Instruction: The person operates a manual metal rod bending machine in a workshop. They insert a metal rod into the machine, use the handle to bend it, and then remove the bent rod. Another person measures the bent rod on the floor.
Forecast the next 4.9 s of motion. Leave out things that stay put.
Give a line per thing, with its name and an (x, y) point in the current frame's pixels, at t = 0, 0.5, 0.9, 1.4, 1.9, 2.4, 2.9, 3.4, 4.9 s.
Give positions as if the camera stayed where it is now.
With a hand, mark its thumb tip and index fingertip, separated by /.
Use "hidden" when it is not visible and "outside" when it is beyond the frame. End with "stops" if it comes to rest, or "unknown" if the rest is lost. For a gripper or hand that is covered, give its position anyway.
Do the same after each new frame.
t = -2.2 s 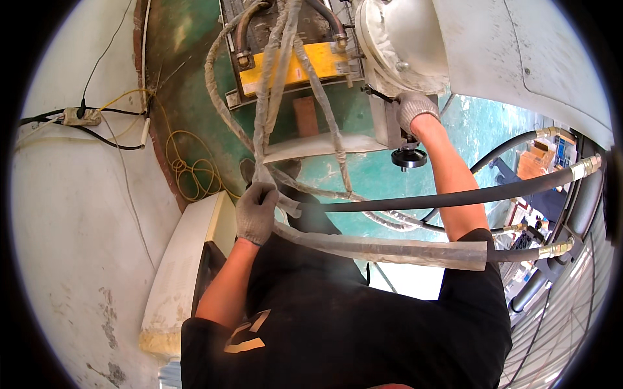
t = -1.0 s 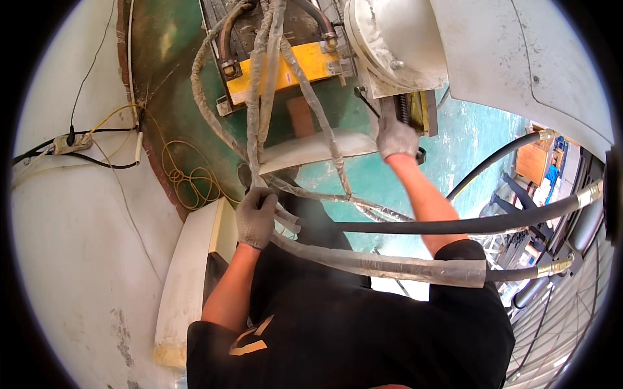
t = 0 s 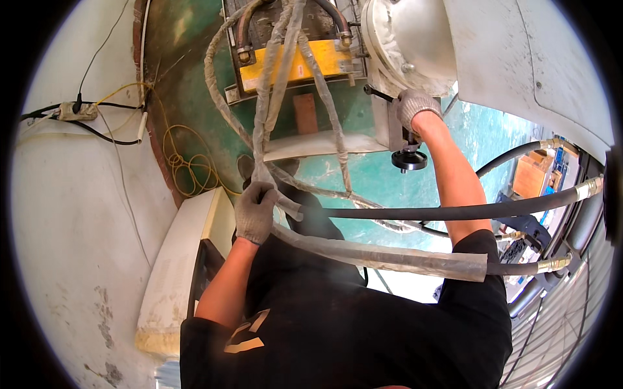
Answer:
black metal wrench: (385, 96) (382, 99) (379, 99) (371, 113) (386, 113) (384, 97) (383, 94) (382, 101) hidden
left hand: (273, 192)/(272, 189) (272, 188)/(272, 186) (272, 184)/(272, 182) (273, 185)/(273, 183) (277, 191)/(276, 188) (272, 195)/(271, 194) (270, 192)/(269, 190) (275, 188)/(275, 186) (285, 189)/(284, 184)
right hand: (398, 100)/(403, 102) (399, 110)/(399, 109) (395, 111)/(395, 113) (367, 134)/(373, 135) (396, 128)/(399, 129) (396, 100)/(401, 99) (396, 97)/(400, 96) (393, 110)/(399, 115) unknown

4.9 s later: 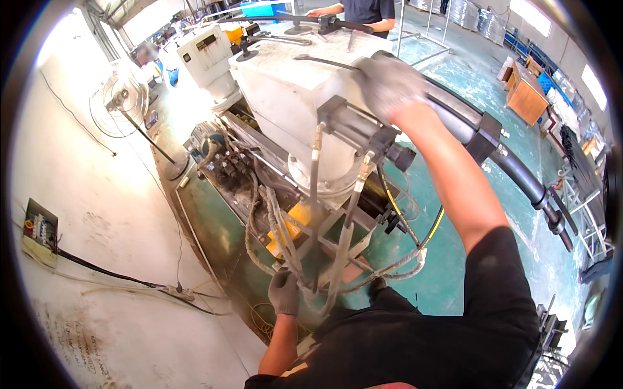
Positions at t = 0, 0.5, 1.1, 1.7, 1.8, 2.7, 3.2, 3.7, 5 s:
black metal wrench: (331, 62) hidden hidden hidden hidden hidden (344, 42) stops
left hand: (292, 275)/(292, 274) (302, 265)/(301, 262) (460, 199)/(454, 186) (531, 175)/(529, 172) (533, 173)/(527, 170) (532, 183)/(529, 180) (510, 189)/(505, 187) (519, 129)/(517, 127) (466, 203)/(464, 208)
right hand: (365, 76)/(368, 75) (331, 94)/(332, 95) (512, 194)/(505, 191) (570, 223)/(562, 224) (570, 221)/(562, 223) (564, 224)/(566, 217) (538, 185)/(540, 183) (496, 155)/(491, 158) (466, 146)/(467, 148)

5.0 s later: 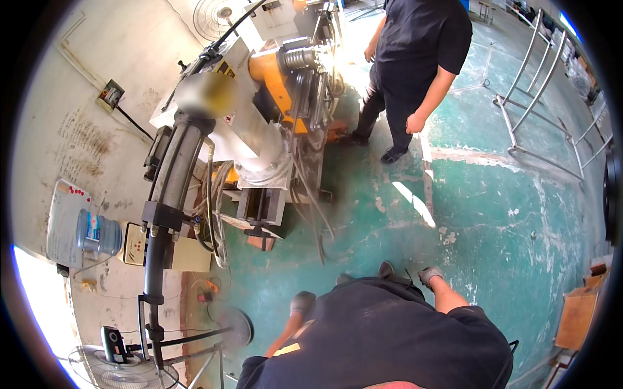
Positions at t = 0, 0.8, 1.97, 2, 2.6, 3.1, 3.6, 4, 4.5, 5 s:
left hand: (312, 296)/(311, 297) (315, 288)/(313, 289) (329, 287)/(327, 289) (331, 285)/(329, 288) (338, 280)/(334, 283) (338, 253)/(336, 255) (356, 257)/(349, 258) (360, 243)/(357, 244) (374, 230)/(371, 232) (368, 233)/(365, 236)
right hand: (420, 272)/(421, 275) (416, 265)/(418, 268) (427, 266)/(427, 266) (428, 265)/(428, 266) (426, 251)/(425, 254) (434, 241)/(434, 245) (442, 238)/(442, 241) (440, 229)/(440, 232) (448, 222)/(448, 225) (440, 227)/(439, 231)

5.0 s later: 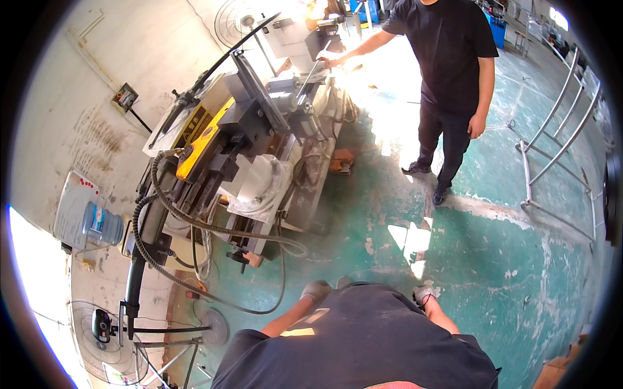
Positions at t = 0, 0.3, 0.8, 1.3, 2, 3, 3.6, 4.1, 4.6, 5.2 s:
left hand: (330, 286)/(329, 286) (330, 285)/(329, 284) (330, 284)/(330, 284) (326, 283)/(326, 282) (332, 273)/(331, 272) (401, 294)/(398, 289) (445, 307)/(443, 302) (465, 317)/(462, 314) (455, 378)/(454, 372) outside/(469, 387)
right hand: (415, 289)/(413, 293) (416, 288)/(414, 293) (415, 292)/(414, 294) (410, 293)/(409, 295) (407, 326)/(408, 327) (410, 363)/(406, 362) (391, 375)/(385, 374) outside outside outside

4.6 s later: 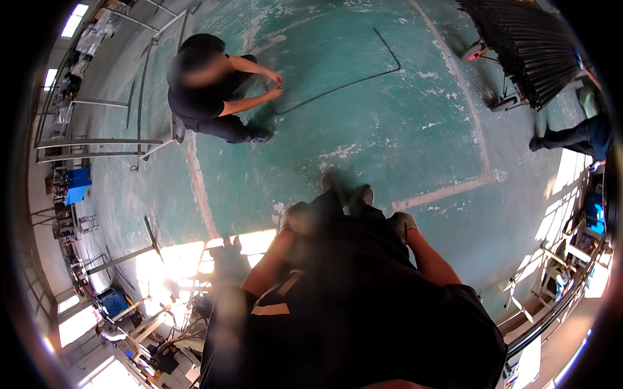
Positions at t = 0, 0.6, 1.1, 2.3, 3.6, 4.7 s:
left hand: (311, 210)/(308, 210) (328, 153)/(327, 156) (353, 156)/(345, 167) (387, 108)/(386, 108) (381, 101)/(379, 100) (382, 99)/(382, 99)
right hand: (386, 221)/(391, 223) (425, 185)/(427, 187) (439, 133)/(439, 137) (399, 88)/(396, 80) (389, 89)/(388, 78) (391, 89)/(388, 78)

